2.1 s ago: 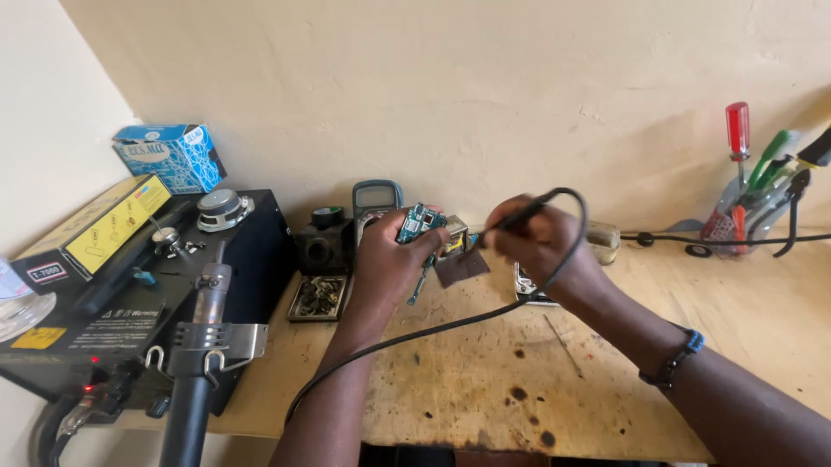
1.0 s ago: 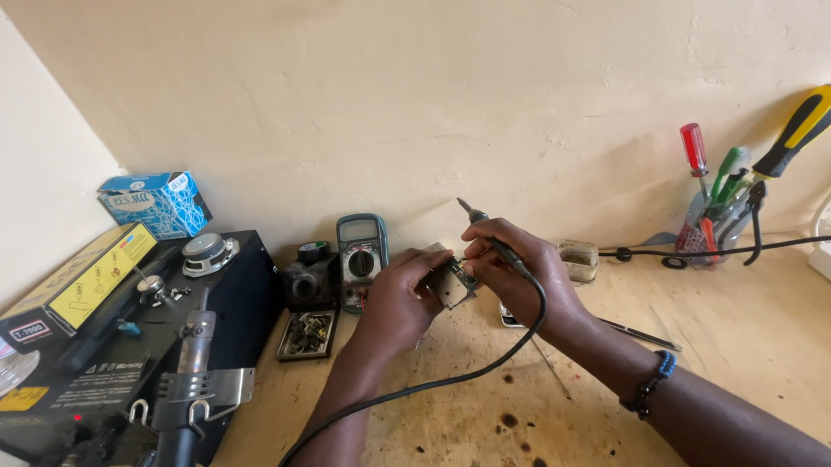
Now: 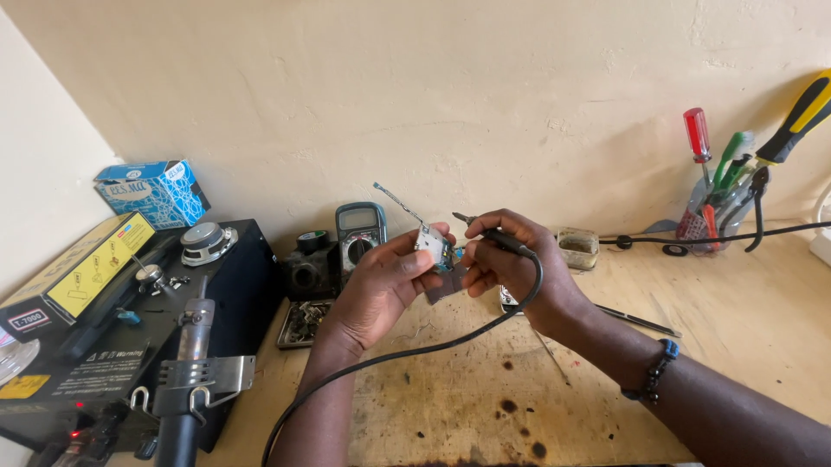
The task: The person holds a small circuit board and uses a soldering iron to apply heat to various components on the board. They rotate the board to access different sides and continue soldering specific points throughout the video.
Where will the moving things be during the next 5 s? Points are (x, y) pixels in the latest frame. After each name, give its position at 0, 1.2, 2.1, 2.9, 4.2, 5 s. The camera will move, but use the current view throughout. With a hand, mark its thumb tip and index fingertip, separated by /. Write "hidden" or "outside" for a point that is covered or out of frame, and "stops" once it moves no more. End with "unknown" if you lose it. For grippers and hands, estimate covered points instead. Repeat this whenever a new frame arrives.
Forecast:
small green phone circuit board: (435, 246) (436, 262) (434, 263) (432, 263) (486, 340) (465, 338)
black corded soldering iron: (499, 237) (479, 241) (479, 242) (479, 243) (522, 210) (501, 224)
left hand: (434, 255)/(444, 228) (435, 255)/(444, 238) (433, 256)/(440, 237) (433, 254)/(441, 235) (494, 320)/(469, 327) (451, 263)/(447, 291)
right hand: (467, 248)/(464, 234) (451, 279)/(455, 237) (449, 281)/(454, 239) (447, 280)/(451, 239) (500, 203)/(491, 216) (490, 217)/(488, 225)

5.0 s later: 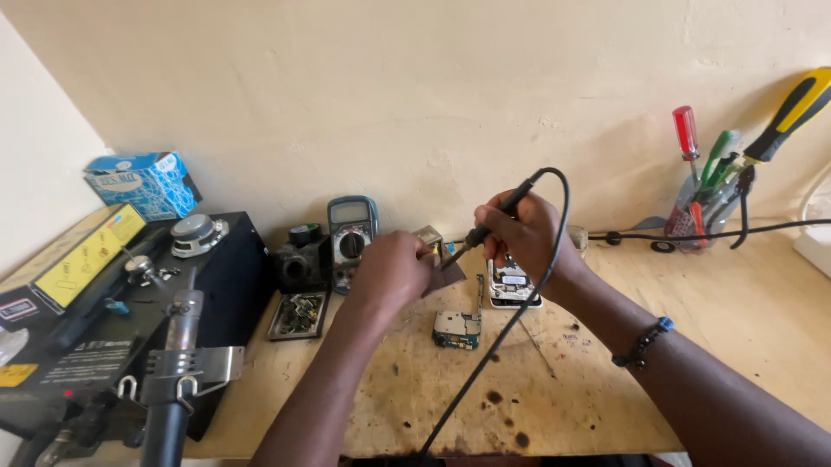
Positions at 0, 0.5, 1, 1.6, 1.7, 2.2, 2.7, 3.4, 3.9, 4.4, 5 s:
black corded soldering iron: (493, 221) (485, 228) (488, 227) (481, 232) (482, 232) (491, 218) (482, 234) (480, 233) (614, 188) (597, 193) (560, 188)
left hand: (443, 259)/(439, 286) (420, 268)/(422, 290) (413, 265)/(426, 273) (420, 273)/(431, 267) (423, 272)/(432, 266) (416, 270)/(432, 269) (412, 269)/(429, 275) (418, 272)/(428, 273) (417, 280)/(427, 276) (418, 276)/(431, 273) (437, 296)/(444, 289)
right hand: (482, 213)/(480, 221) (471, 240)/(472, 231) (460, 227)/(471, 213) (466, 235)/(477, 224) (465, 238)/(475, 227) (477, 228)/(479, 221) (471, 234)/(472, 230) (470, 230)/(476, 220) (595, 180)/(609, 172) (587, 186)/(597, 180) (558, 179)/(569, 161)

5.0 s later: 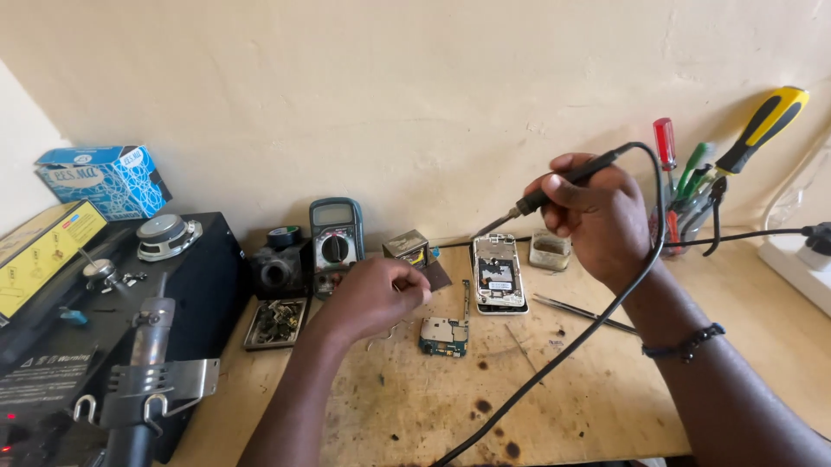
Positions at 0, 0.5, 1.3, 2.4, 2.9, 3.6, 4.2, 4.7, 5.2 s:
small green phone circuit board: (444, 336) (442, 336) (440, 339) (448, 372) (460, 371) (421, 311) (427, 327) (438, 357) (445, 362)
black corded soldering iron: (545, 193) (510, 221) (524, 226) (528, 228) (530, 228) (549, 215) (521, 224) (518, 248) (471, 267)
left hand: (422, 301)/(428, 293) (446, 366)/(440, 321) (439, 307)/(428, 324) (403, 319)/(424, 310) (448, 343)/(448, 344) (412, 321)/(405, 300) (415, 341)/(443, 298) (417, 361)/(433, 328) (419, 355)/(439, 327)
right hand: (544, 184)/(554, 166) (503, 226)/(501, 201) (506, 232)/(513, 210) (508, 226)/(515, 220) (510, 224)/(517, 218) (525, 207)/(538, 203) (503, 229)/(509, 216) (499, 257)/(503, 242) (450, 288)/(452, 270)

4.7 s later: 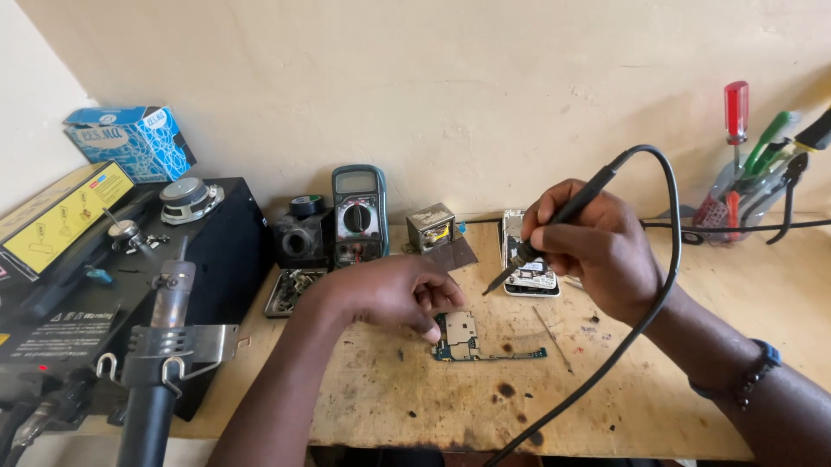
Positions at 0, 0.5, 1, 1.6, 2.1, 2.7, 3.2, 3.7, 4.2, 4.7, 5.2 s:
black corded soldering iron: (553, 226) (500, 244) (493, 273) (490, 278) (487, 281) (487, 281) (486, 282) (485, 282) (481, 286) (473, 281) (474, 279)
right hand: (531, 234)/(536, 218) (475, 266)/(478, 246) (466, 293)/(470, 279) (465, 293)/(470, 281) (463, 295)/(469, 284) (462, 297)/(468, 285) (462, 297)/(469, 285) (459, 298)/(467, 286) (455, 301)/(462, 292) (451, 290)/(454, 283) (453, 289)/(453, 279)

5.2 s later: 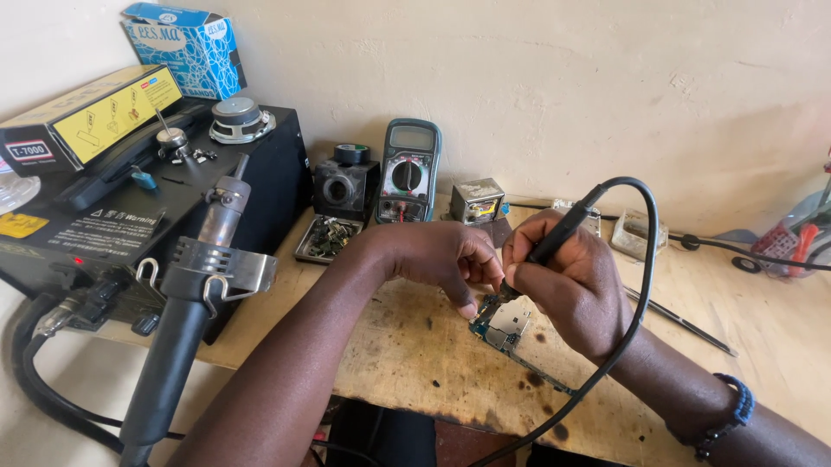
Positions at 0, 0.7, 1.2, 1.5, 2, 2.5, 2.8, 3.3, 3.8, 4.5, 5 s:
small green phone circuit board: (501, 326) (500, 326) (499, 326) (499, 327) (502, 327) (499, 319) (500, 319) (499, 320) (487, 261) (482, 200) (483, 207)
black corded soldering iron: (535, 261) (552, 262) (546, 264) (554, 262) (580, 255) (634, 225) (644, 183) (648, 169) (707, 158) (639, 200) (614, 223)
left hand: (470, 322)/(495, 290) (470, 324)/(500, 293) (470, 322)/(501, 290) (470, 323)/(501, 291) (493, 317)/(508, 292) (494, 299)/(491, 290) (505, 326)/(514, 298) (493, 339)/(515, 305) (500, 260)/(474, 245) (487, 198)/(490, 183) (492, 205)/(496, 187)
right hand: (510, 266)/(513, 257) (524, 267)/(534, 258) (517, 270)/(527, 262) (525, 266)/(535, 257) (547, 261)/(561, 252) (615, 254)/(629, 230) (631, 195)/(641, 168) (637, 179)/(641, 163) (676, 146)/(688, 148) (595, 208)/(611, 198) (580, 234)/(596, 224)

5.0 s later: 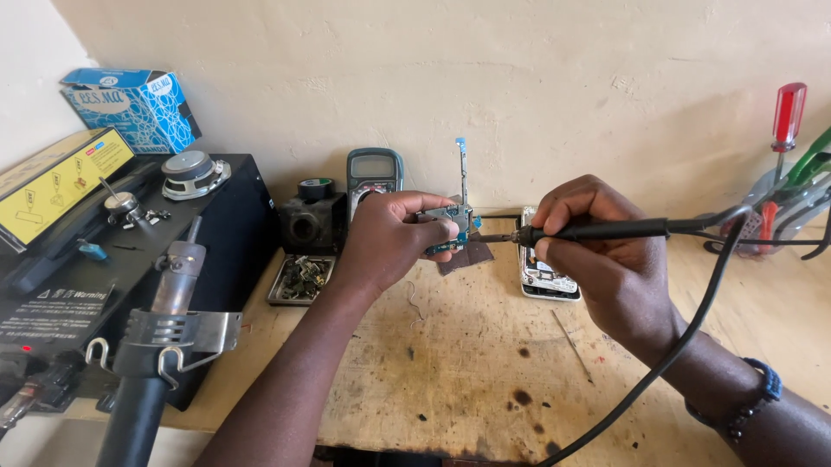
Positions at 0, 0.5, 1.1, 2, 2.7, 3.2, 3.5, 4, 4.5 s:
black corded soldering iron: (571, 232) (570, 242) (565, 238) (564, 236) (562, 238) (562, 239) (562, 242) stops
right hand: (541, 246)/(553, 236) (542, 255)/(552, 252) (534, 250)/(548, 241) (531, 243)/(544, 239) (528, 243)/(541, 239) (526, 243)/(538, 240) (527, 245)/(541, 243) (528, 251)/(540, 247) (528, 252)/(539, 251)

